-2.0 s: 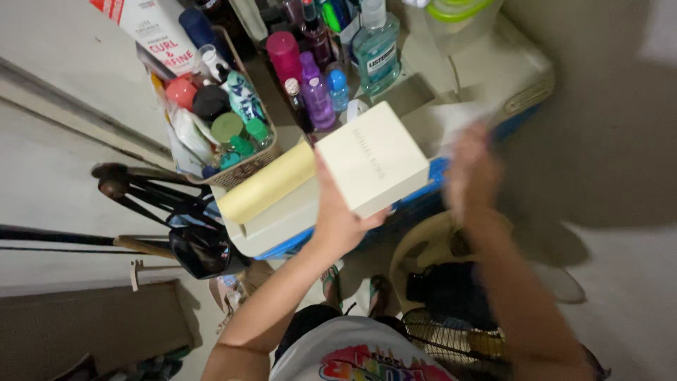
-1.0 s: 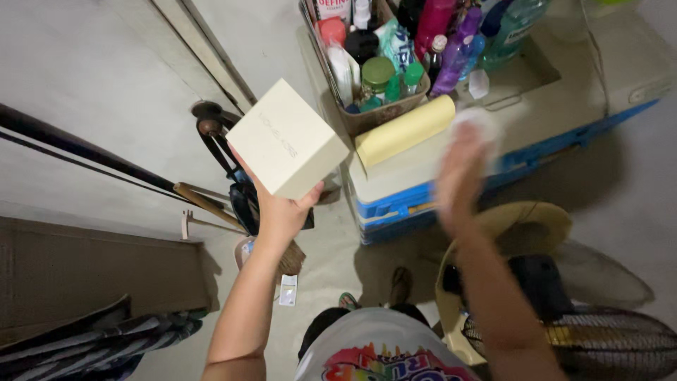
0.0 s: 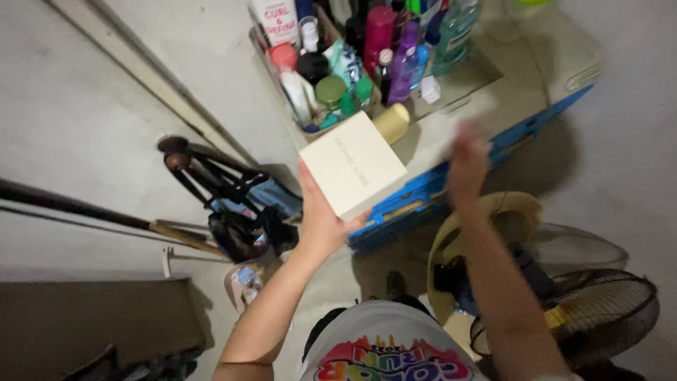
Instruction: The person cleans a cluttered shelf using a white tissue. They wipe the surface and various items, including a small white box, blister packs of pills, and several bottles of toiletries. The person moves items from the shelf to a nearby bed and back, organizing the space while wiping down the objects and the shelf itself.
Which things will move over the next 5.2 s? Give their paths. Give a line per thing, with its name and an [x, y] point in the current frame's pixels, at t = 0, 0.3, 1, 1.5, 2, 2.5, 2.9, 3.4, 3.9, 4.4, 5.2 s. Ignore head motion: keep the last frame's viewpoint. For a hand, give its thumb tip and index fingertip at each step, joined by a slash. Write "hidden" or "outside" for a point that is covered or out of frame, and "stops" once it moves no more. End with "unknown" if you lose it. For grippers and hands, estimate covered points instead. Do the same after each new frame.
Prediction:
cream Michael Kors box: [352, 165] [424, 181] [557, 291] outside outside outside hidden hidden hidden hidden hidden
long pale yellow case: [389, 124] [389, 124] [423, 173] outside outside outside hidden hidden hidden hidden hidden
large white tissue: [473, 129] [463, 175] hidden hidden hidden outside [542, 292] [430, 79] [478, 50] [489, 53] [489, 53]
small crumpled white tissue: hidden hidden hidden hidden hidden outside [467, 235] hidden hidden hidden hidden
left hand: [370, 210]/[314, 157] [405, 228]/[369, 151] [397, 196]/[375, 177] outside outside outside [460, 236]/[489, 224] [420, 85]/[419, 57] [445, 86]/[445, 68] [453, 64]/[454, 37] outside
right hand: [461, 143]/[459, 129] [427, 227]/[427, 175] [473, 296]/[547, 288] outside outside outside [553, 297]/[556, 281] [437, 90]/[443, 66] [486, 61]/[485, 56] outside outside

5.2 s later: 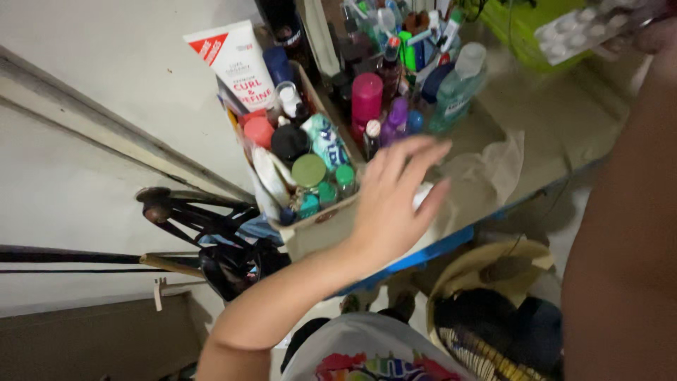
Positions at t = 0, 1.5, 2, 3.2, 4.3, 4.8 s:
bunch of pill blister packs: [587, 29] [441, 175] [442, 192] [443, 190] [393, 206] [407, 209]
left hand: [445, 187]/[440, 147] [397, 229]/[378, 200] [396, 233]/[386, 191] [383, 252]/[389, 209] [380, 251]/[360, 192] [382, 244]/[373, 199]
right hand: outside [436, 214]/[424, 184] [439, 208]/[429, 191] [425, 225]/[422, 200] [379, 246]/[408, 192] [394, 234]/[406, 200]

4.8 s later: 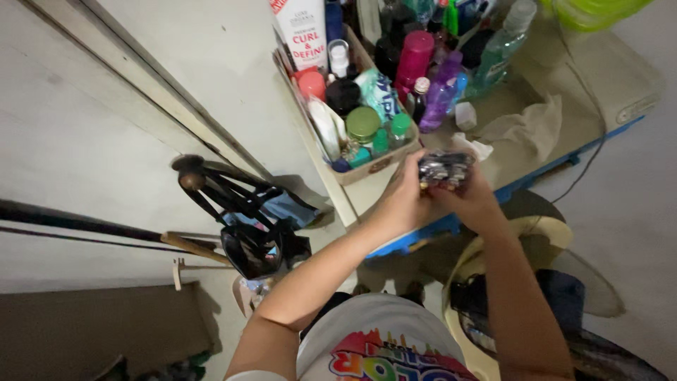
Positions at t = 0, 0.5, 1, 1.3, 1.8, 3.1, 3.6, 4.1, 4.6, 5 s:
bunch of pill blister packs: [444, 170] [518, 163] outside outside outside outside outside outside outside outside
left hand: [430, 192]/[422, 147] [459, 194]/[480, 127] outside outside outside outside unknown
right hand: [437, 188]/[449, 154] [468, 185]/[502, 141] outside outside outside outside outside outside outside outside

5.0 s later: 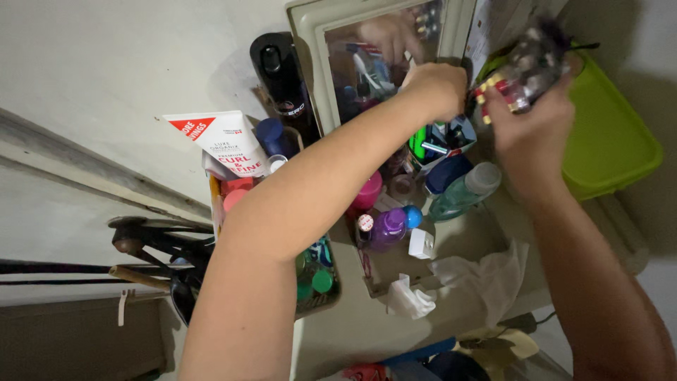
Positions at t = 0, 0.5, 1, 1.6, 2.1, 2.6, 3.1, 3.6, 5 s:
bunch of pill blister packs: [524, 74] [558, 56] [583, 57] [527, 65] [494, 75] [490, 71] [478, 77] [479, 80] [477, 100]
white and green toothpaste tube: [410, 72] [404, 106] [399, 101] [363, 103] [380, 96] [382, 103] hidden hidden hidden
left hand: [446, 106]/[448, 98] [465, 108]/[469, 105] [473, 101]/[479, 92] [443, 94]/[444, 94] [439, 104]/[440, 91] [445, 104]/[444, 90] [440, 106]/[442, 91] [450, 118]/[457, 28] [491, 116]/[461, 43]
right hand: [489, 96]/[521, 76] [514, 82]/[542, 63] [539, 79]/[602, 40] [490, 89]/[525, 62] [457, 107]/[495, 82] [455, 103]/[509, 69] [454, 114]/[482, 76] [459, 107]/[481, 77] [477, 134]/[474, 114]

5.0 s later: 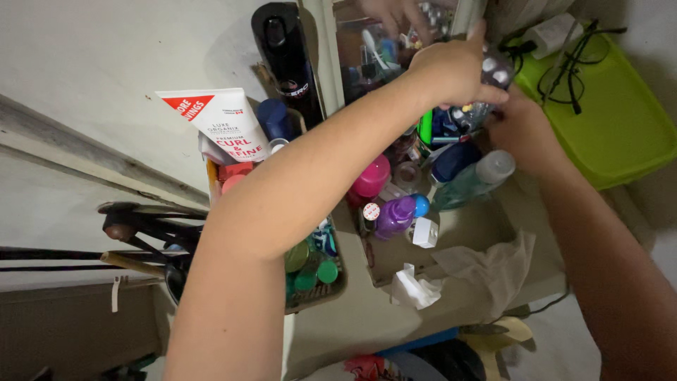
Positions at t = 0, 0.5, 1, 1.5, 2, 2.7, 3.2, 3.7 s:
large white tissue: [491, 268] [491, 268] [491, 268] [491, 268] [491, 268] [491, 268] [491, 268] [503, 247]
bunch of pill blister packs: [489, 83] [491, 86] [481, 100] [477, 101] [477, 103] [482, 93] [470, 107] [470, 107]
left hand: [502, 100]/[474, 21] [486, 72]/[466, 70] [490, 43]/[475, 28] [491, 53]/[482, 39] [481, 42]/[479, 35] [472, 61]/[471, 41] [489, 45]/[480, 26] unknown
right hand: [486, 119]/[484, 99] [495, 111]/[515, 58] [491, 76]/[504, 50] [495, 87]/[508, 84] [510, 86]/[508, 65] [510, 83]/[508, 64] [573, 160]/[570, 140] [488, 263]/[492, 232]

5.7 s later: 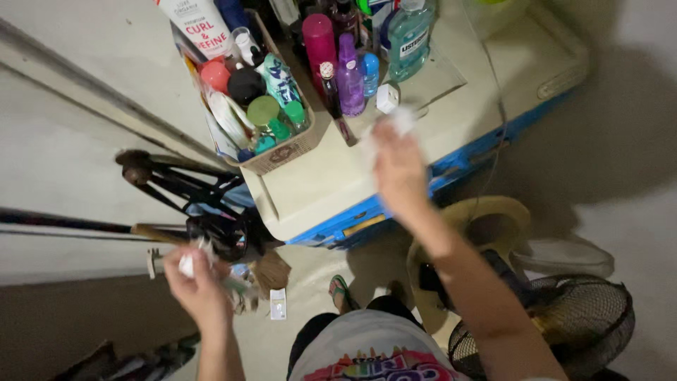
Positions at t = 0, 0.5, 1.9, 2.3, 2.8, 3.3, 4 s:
large white tissue: [389, 131] [439, 109] [308, 177] stops
small crumpled white tissue: [193, 260] [328, 146] [198, 49] [213, 4] outside hidden hidden
white and green toothpaste tube: [204, 246] [338, 205] outside outside outside outside hidden
left hand: [197, 251]/[193, 252] [329, 161]/[332, 138] [200, 40]/[201, 22] outside outside outside outside
right hand: [389, 154]/[385, 132] [426, 129]/[429, 112] outside outside outside outside outside

